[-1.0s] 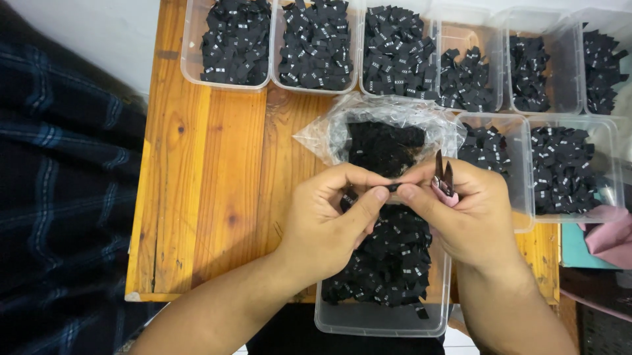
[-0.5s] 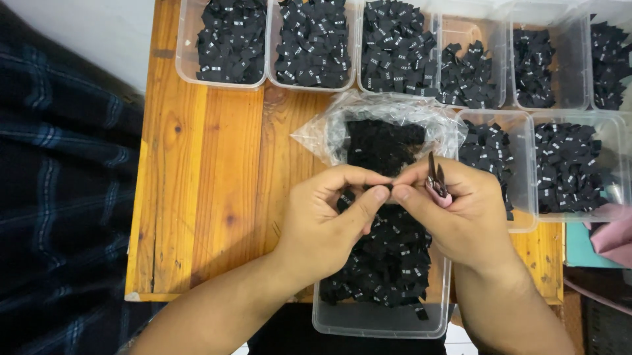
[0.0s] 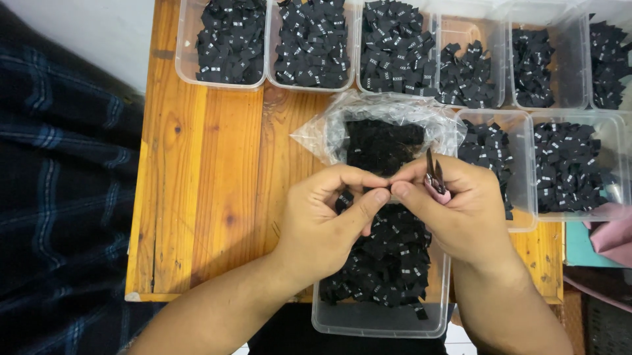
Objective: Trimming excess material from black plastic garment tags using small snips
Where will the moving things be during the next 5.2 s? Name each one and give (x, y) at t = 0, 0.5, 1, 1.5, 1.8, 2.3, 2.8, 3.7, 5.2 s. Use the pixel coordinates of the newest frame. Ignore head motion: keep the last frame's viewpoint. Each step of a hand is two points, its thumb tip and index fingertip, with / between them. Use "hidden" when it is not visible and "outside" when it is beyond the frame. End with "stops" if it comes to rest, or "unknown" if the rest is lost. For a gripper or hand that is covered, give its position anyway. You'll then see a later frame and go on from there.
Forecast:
pink-handled thread snips: (434, 181) (438, 181) (391, 186) (387, 190) (386, 190) (385, 189) (388, 186) (437, 189) (451, 199)
black garment tag: (388, 186) (379, 177) (372, 173) (373, 178) (371, 178) (371, 178) (372, 178) (386, 186) (395, 181)
left hand: (386, 193)/(387, 185) (374, 182)/(381, 166) (365, 176)/(373, 170) (368, 180)/(375, 175) (366, 180)/(375, 176) (367, 180)/(375, 178) (366, 180)/(376, 174) (383, 195)/(378, 165) (383, 193)/(383, 195)
right hand: (394, 184)/(394, 186) (404, 182)/(401, 185) (394, 199)/(389, 212) (388, 204)/(383, 207) (387, 204)/(379, 202) (385, 202)/(380, 206) (389, 199)/(389, 210) (399, 198)/(401, 198) (411, 204)/(410, 181)

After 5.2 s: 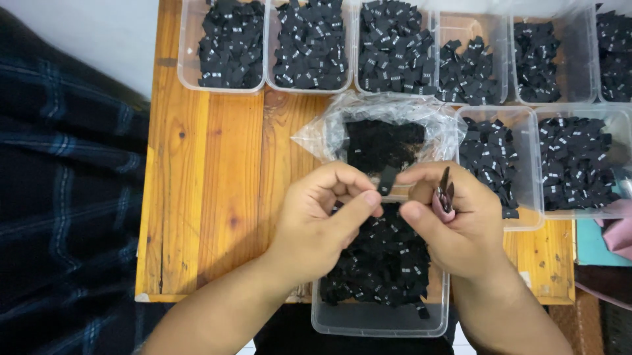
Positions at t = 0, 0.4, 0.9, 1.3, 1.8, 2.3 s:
pink-handled thread snips: (444, 197) (482, 187) (483, 184) (469, 187) (463, 190) (442, 191)
black garment tag: (386, 180) (315, 122) hidden hidden hidden hidden
black garment tag: (338, 206) hidden hidden hidden (372, 177) (382, 184)
left hand: (375, 192)/(375, 195) (307, 140)/(306, 144) (212, 79)/(216, 82) (252, 95)/(289, 89) (378, 178)/(413, 137) (395, 198)/(383, 147)
right hand: (404, 203)/(403, 180) (458, 190)/(440, 159) (450, 181)/(440, 157) (430, 181)/(425, 166) (421, 184)/(417, 173) (404, 195)/(400, 178)

